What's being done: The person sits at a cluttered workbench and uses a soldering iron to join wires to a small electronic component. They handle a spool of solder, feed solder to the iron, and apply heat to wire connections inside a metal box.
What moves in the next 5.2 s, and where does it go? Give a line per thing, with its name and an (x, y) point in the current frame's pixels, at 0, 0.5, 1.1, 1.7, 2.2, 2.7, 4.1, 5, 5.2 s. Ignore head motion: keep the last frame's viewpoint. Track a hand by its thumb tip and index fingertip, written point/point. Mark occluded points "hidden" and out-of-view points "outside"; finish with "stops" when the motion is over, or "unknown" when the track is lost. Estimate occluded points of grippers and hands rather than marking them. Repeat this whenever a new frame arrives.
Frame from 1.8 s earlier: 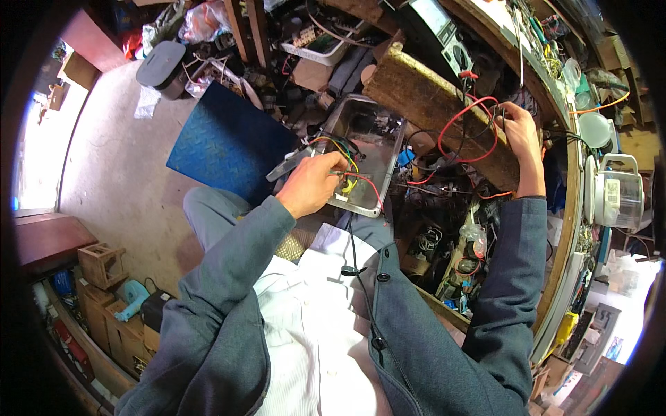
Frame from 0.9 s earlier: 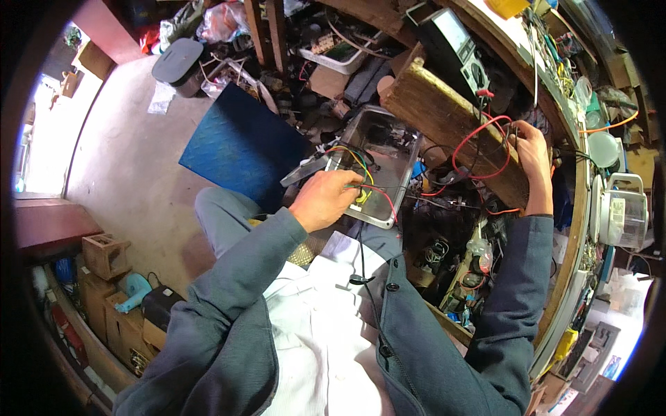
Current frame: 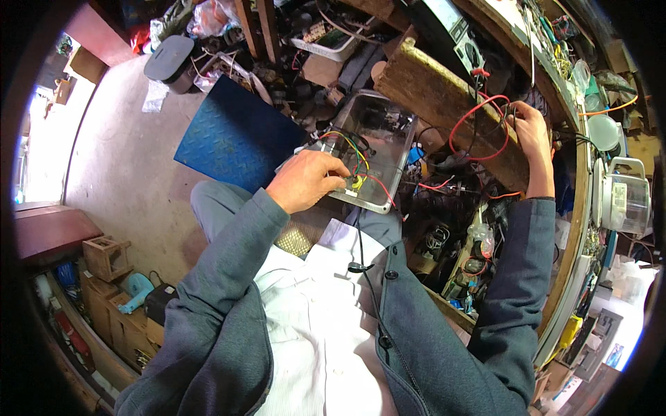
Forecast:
blue spool of solder wire: hidden hidden hidden hidden hidden hidden (541, 229) (451, 169) (400, 180)
left hand: (343, 181)/(342, 173) (352, 179)/(351, 175) (344, 180)/(342, 173) (492, 147)/(523, 138) (500, 147)/(504, 142) (495, 157)/(503, 145) (514, 155)/(514, 146) (296, 239)/(300, 216) (338, 217)/(338, 157)
right hand: (506, 114)/(507, 108) (506, 112)/(506, 106) (508, 116)/(502, 103) (539, 118)/(534, 116) (544, 134)/(544, 131) (532, 194)/(532, 191) (538, 229)/(535, 230) (479, 171)/(468, 153) (421, 181)/(414, 161)

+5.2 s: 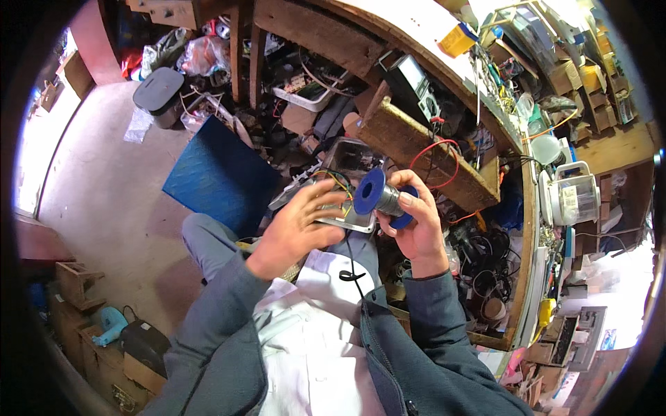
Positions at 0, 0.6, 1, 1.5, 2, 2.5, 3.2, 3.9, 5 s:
blue spool of solder wire: (385, 199) (365, 240) (402, 179) (458, 174) (454, 134) (432, 105) (443, 117) (437, 117) (435, 125)
left hand: (341, 228)/(335, 187) (336, 240)/(347, 229) (330, 232)/(339, 223) (297, 209)/(305, 200) (294, 203)/(294, 196) (305, 204)/(307, 198) (304, 200)/(308, 195) (313, 202)/(314, 197) (291, 194)/(291, 197)
right hand: (401, 197)/(394, 185) (389, 236)/(370, 221) (405, 184)/(413, 173) (463, 175)/(473, 171) (466, 131)/(475, 131) (433, 111)/(448, 108) (444, 127)/(458, 119) (441, 124)/(453, 106) (474, 139)/(470, 145)

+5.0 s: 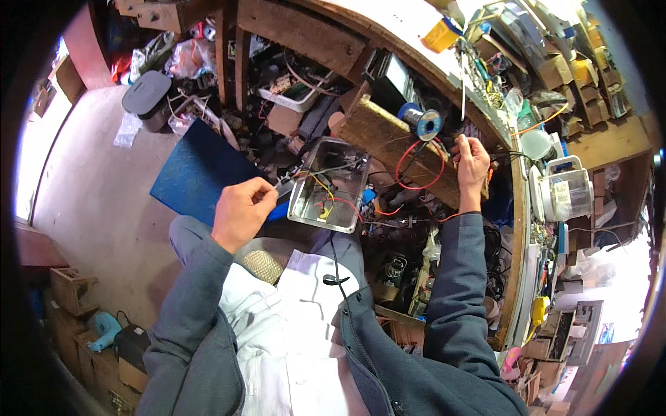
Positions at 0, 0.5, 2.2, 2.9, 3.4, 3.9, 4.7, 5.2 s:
left hand: (272, 195)/(272, 197) (272, 216)/(275, 217) (242, 228)/(240, 234) (246, 224)/(244, 231) (315, 210)/(311, 203) (323, 217)/(314, 217) (323, 217)/(315, 217) (315, 207)/(313, 209)
right hand: (461, 135)/(457, 142) (453, 131)/(448, 138) (449, 133)/(448, 142) stops

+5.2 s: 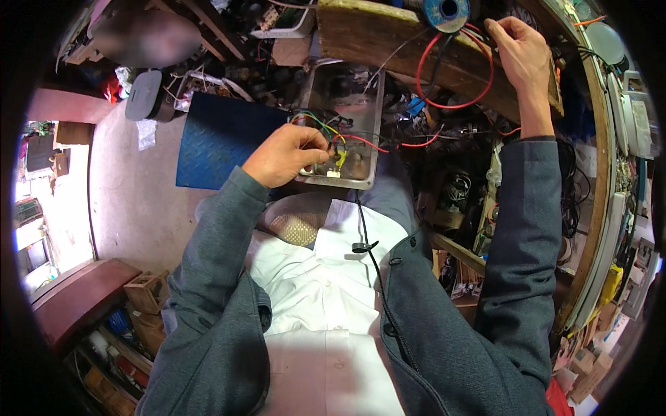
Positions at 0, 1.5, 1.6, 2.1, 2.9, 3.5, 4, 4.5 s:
left hand: (327, 155)/(327, 157) (336, 159)/(332, 162) (335, 159)/(332, 161) (336, 158)/(333, 160) (328, 162)/(324, 162) (332, 168)/(321, 173) stops

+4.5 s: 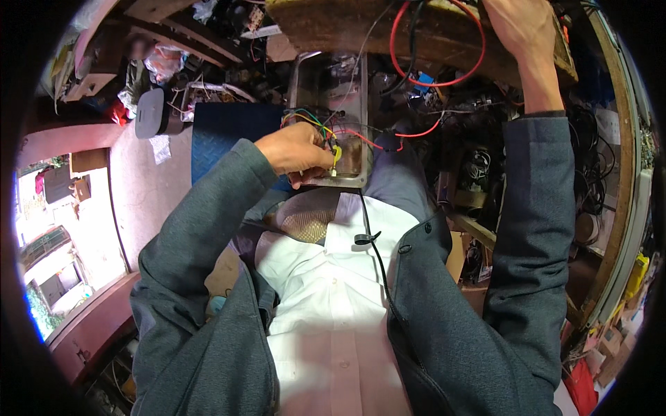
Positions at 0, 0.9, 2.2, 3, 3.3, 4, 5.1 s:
left hand: (330, 165)/(321, 169) (325, 156)/(318, 148) (300, 185)/(299, 183) (291, 186)/(291, 184) stops
right hand: outside outside outside/(496, 3) outside/(491, 2) outside/(495, 1) outside/(490, 0) outside/(489, 1)

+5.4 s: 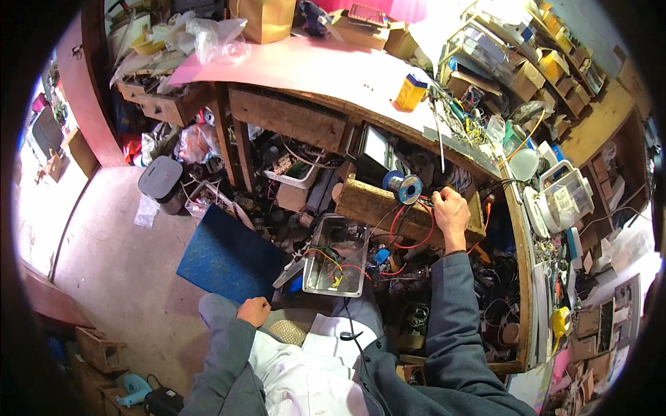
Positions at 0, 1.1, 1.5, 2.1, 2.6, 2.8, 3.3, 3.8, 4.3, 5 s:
left hand: (269, 306)/(267, 306) (270, 306)/(263, 309) (271, 306)/(264, 309) (271, 307)/(265, 308) (269, 306)/(264, 308) (270, 306)/(263, 308) (290, 319)/(287, 315) (338, 319)/(338, 315) (332, 322)/(331, 318) (337, 326)/(336, 321)
right hand: (437, 192)/(441, 198) (436, 192)/(440, 197) (436, 192)/(440, 197) (436, 192)/(440, 198) (436, 192)/(439, 198) (436, 192)/(439, 197) (435, 193)/(437, 199) (464, 183)/(458, 190) (511, 122)/(507, 124) (560, 117)/(549, 108)

